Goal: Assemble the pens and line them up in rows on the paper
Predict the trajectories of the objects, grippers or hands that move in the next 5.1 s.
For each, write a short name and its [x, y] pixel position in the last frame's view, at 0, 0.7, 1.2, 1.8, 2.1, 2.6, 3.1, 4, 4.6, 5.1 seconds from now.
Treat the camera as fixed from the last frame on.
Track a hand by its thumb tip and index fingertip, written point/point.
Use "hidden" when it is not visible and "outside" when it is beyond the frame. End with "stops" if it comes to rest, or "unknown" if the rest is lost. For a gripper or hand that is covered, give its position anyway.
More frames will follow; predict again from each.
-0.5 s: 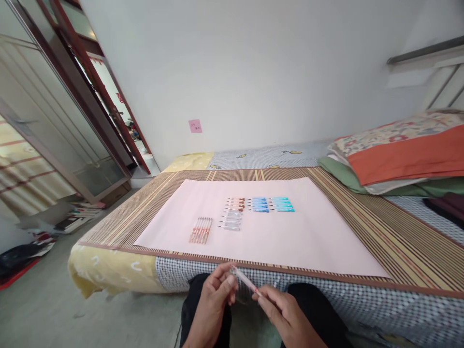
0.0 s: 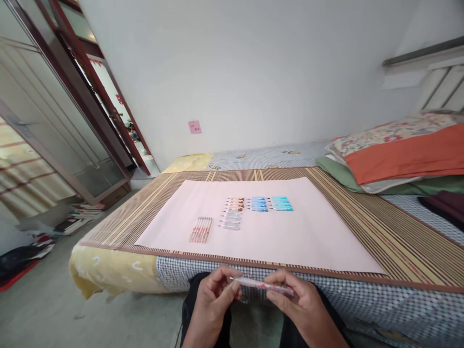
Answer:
pink patterned pen barrel: [262, 286] [272, 286] [263, 262] [255, 217] [255, 215] [254, 218] [250, 224] [253, 225] [264, 224] [249, 222]
left hand: [239, 280]/[241, 278] [248, 292]/[249, 303] [250, 257]/[247, 267] [240, 208]/[239, 219] [244, 210]/[243, 216] [243, 213]/[244, 218] [246, 215]/[244, 224] [242, 214]/[242, 222] [239, 214]/[237, 220] [239, 217]/[238, 219]
right hand: [267, 288]/[265, 288] [264, 285]/[258, 288] [258, 258]/[256, 265] [251, 214]/[250, 217] [252, 213]/[251, 216] [255, 214]/[248, 217] [249, 220]/[251, 233] [249, 226]/[252, 228] [257, 221]/[259, 224] [252, 221]/[251, 222]

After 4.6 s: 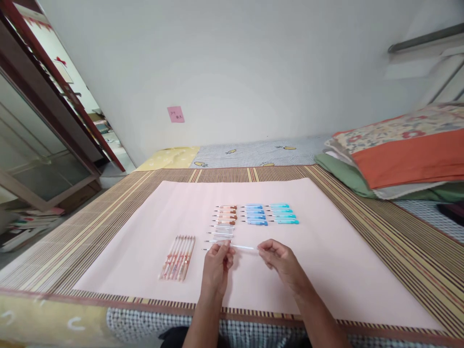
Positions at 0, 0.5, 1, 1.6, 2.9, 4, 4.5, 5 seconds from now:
pink patterned pen barrel: [267, 252] [247, 251] hidden hidden hidden hidden hidden hidden
white pen refill: [243, 248] [239, 238] [245, 240] [246, 248] [253, 261] [259, 227] stops
left hand: [232, 241]/[229, 246] [231, 242]/[231, 243] [237, 246]/[236, 247] [239, 249]/[237, 245] [244, 253]/[244, 249] [246, 252]/[247, 250] stops
right hand: [258, 250]/[259, 251] [251, 251]/[249, 249] [237, 262]/[235, 261] [258, 242]/[256, 235] [256, 258]/[247, 254] [262, 229]/[262, 229] stops

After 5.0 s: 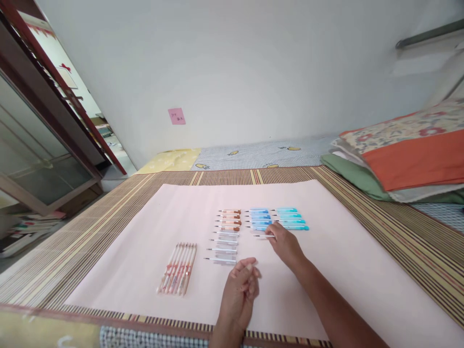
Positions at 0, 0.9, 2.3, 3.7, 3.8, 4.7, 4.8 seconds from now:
right hand: [271, 236]/[267, 236] [274, 237]/[269, 236] [271, 235]/[265, 234] [269, 236]/[264, 238] [272, 236]/[267, 236] [279, 236]/[279, 239] [279, 236]/[279, 239]

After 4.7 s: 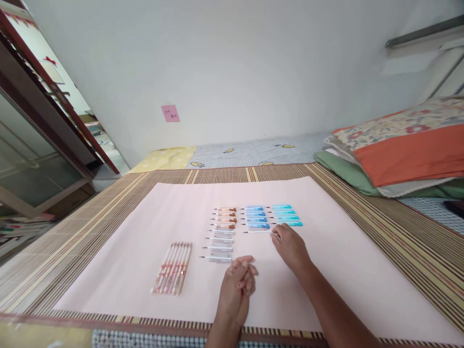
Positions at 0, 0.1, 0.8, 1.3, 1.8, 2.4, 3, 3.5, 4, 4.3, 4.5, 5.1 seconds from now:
pink patterned pen barrel: hidden hidden hidden hidden hidden [269, 242] [265, 235] [263, 234] stops
right hand: [274, 233]/[274, 236] [274, 233]/[273, 236] [274, 233]/[273, 237] [271, 232]/[272, 235] [247, 289]/[241, 288] [264, 237]/[260, 240] [263, 233]/[264, 239] [261, 230]/[263, 236] [266, 232]/[264, 234] [269, 233]/[267, 236] [272, 234]/[270, 235] [272, 235]/[270, 235]

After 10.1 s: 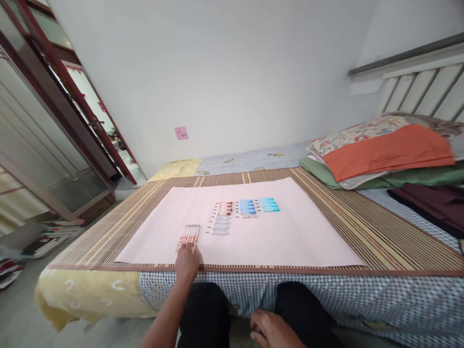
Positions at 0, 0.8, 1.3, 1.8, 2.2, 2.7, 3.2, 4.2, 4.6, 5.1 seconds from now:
cream and pink patterned pen: [196, 236] [197, 237] [199, 236] [214, 242] [231, 214] [240, 216] [244, 214] stops
left hand: [194, 247]/[194, 247] [193, 246]/[192, 249] [189, 249]/[190, 248] [216, 253]/[213, 261] [237, 227]/[236, 234] [231, 214]/[232, 214] [237, 217]/[238, 216] [235, 215]/[236, 222] stops

